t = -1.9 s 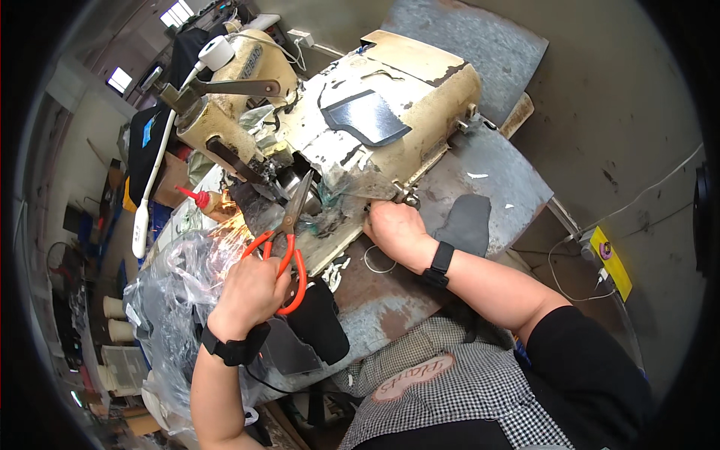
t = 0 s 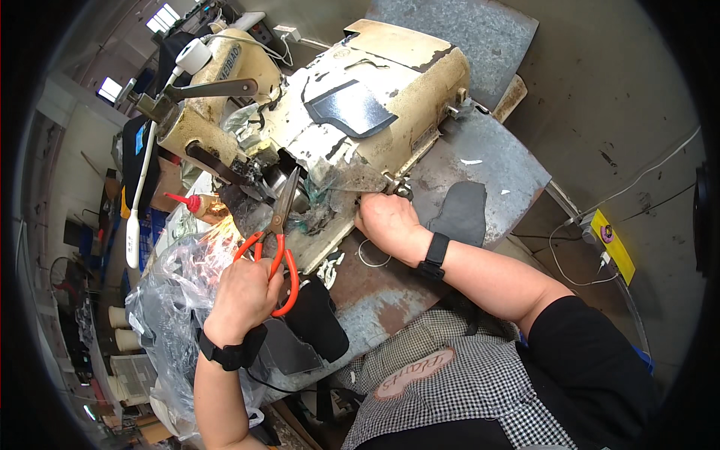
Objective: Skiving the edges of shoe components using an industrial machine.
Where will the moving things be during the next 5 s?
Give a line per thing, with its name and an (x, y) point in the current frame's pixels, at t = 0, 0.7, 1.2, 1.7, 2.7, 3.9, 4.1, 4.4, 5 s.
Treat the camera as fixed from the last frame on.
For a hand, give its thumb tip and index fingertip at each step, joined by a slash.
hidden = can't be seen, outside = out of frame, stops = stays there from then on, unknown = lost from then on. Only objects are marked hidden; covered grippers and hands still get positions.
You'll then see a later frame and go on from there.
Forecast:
orange-handled scissors: (274, 234) (274, 233) (276, 233) (276, 233) (243, 371) outside stops
black leather shoe piece: (460, 214) (460, 214) (460, 214) (460, 214) (460, 214) (460, 214) (460, 214) (464, 224) (381, 252)
left hand: (279, 274)/(269, 280) (280, 273)/(267, 280) (280, 270)/(267, 281) (281, 272)/(269, 280) (271, 386)/(269, 392) (347, 362)/(327, 347) (367, 347)/(352, 322) (402, 311)/(395, 281) (361, 266)/(353, 271)
right hand: (366, 215)/(371, 214) (361, 214)/(372, 216) (359, 215)/(372, 216) (359, 214)/(372, 216) (360, 208)/(376, 205) (367, 202)/(380, 186) (401, 191)/(414, 167) (469, 206)/(479, 178) (370, 216)/(360, 202)

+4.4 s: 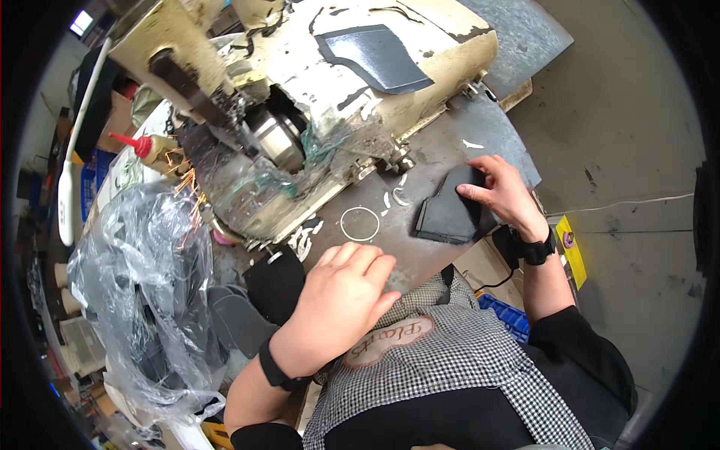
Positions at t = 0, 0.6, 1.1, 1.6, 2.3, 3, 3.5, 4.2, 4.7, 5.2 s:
black leather shoe piece: (452, 206) (387, 233) (272, 239) (269, 221) (321, 115) (282, 224) (247, 218) (332, 76) (351, 85) (374, 60)
left hand: (393, 297)/(390, 263) (358, 246)/(347, 251) (242, 239)/(251, 247) (241, 217)/(254, 223) (273, 194)/(291, 178) (235, 228)/(250, 218) (207, 207)/(208, 215) (268, 220)/(267, 216) (297, 229)/(296, 224) (309, 246)/(311, 241)
right hand: (462, 189)/(474, 162) (385, 190)/(377, 172) (313, 218)/(279, 203) (313, 202)/(276, 181) (338, 147)/(333, 144) (332, 210)/(303, 185) (303, 223)/(274, 202) (374, 104)/(369, 93) (383, 95)/(383, 92) (420, 65)/(425, 47)

